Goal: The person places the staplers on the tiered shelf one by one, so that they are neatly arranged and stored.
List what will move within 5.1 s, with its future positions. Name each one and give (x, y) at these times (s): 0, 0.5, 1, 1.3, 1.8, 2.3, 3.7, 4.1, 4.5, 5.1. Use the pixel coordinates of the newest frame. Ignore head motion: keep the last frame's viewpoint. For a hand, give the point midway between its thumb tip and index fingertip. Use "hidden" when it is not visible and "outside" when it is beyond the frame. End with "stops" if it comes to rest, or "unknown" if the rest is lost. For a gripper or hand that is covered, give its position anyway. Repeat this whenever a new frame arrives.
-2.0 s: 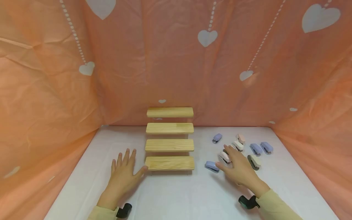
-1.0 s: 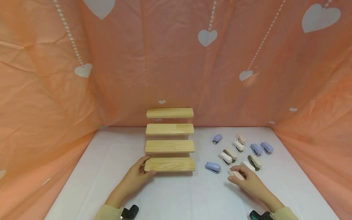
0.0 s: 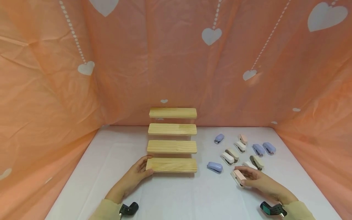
pink mini stapler: (239, 178) (239, 179) (220, 147) (199, 126) (170, 110) (163, 111) (157, 110) stops
right hand: (236, 175) (236, 175) (216, 145) (196, 124) (167, 108) (158, 111) (154, 109) (177, 118) (201, 143) (209, 161)

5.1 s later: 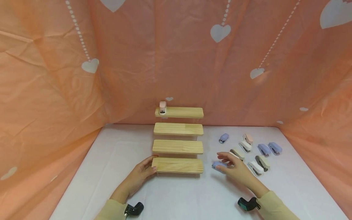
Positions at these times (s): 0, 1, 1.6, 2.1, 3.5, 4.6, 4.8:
lavender mini stapler: (219, 166) (219, 168) (218, 157) (211, 134) (177, 108) stops
right hand: (215, 161) (215, 168) (215, 157) (207, 134) (174, 106) (202, 125) (212, 135)

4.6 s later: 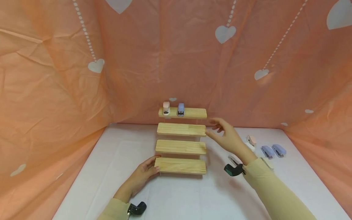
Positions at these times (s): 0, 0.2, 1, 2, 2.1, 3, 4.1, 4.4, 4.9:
white mini stapler: hidden hidden (236, 158) (228, 162) (228, 162) (224, 163) (205, 110) (201, 108) (201, 109)
right hand: (205, 126) (215, 136) (230, 153) (225, 160) (224, 161) (221, 161) (201, 109) (198, 107) (198, 107)

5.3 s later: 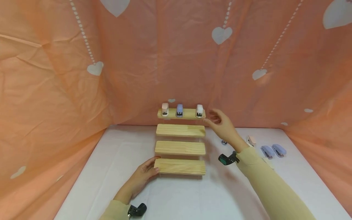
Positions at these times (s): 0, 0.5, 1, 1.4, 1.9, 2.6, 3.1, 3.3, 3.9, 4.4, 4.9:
beige and olive mini stapler: (239, 156) (239, 156) (239, 156) (239, 156) (239, 155) (237, 157) (235, 158) (233, 156) (211, 135) (176, 128) (165, 127)
right hand: (205, 115) (226, 138) (233, 148) (233, 149) (232, 152) (234, 156) (232, 156) (230, 153) (210, 135) (174, 128) (162, 128)

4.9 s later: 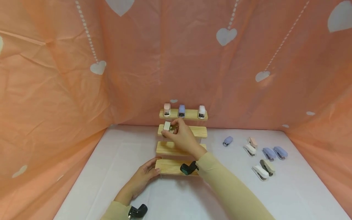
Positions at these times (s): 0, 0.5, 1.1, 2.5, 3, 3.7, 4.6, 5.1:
white mini stapler: (261, 172) (261, 172) (261, 172) hidden hidden hidden (254, 179) (249, 175)
right hand: (164, 129) (165, 131) (165, 131) (228, 155) (251, 162) (252, 167) (250, 179) (245, 173)

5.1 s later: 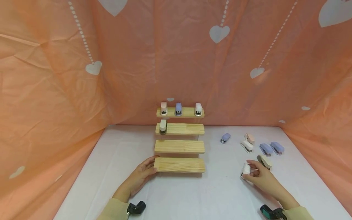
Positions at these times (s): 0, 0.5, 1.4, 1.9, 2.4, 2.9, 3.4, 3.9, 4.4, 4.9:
white mini stapler: (246, 170) (235, 163) (218, 141) (193, 128) (180, 125) stops
right hand: (242, 169) (233, 161) (216, 141) (191, 128) (178, 126) (178, 128) (178, 128) (193, 127) (219, 127) (222, 133)

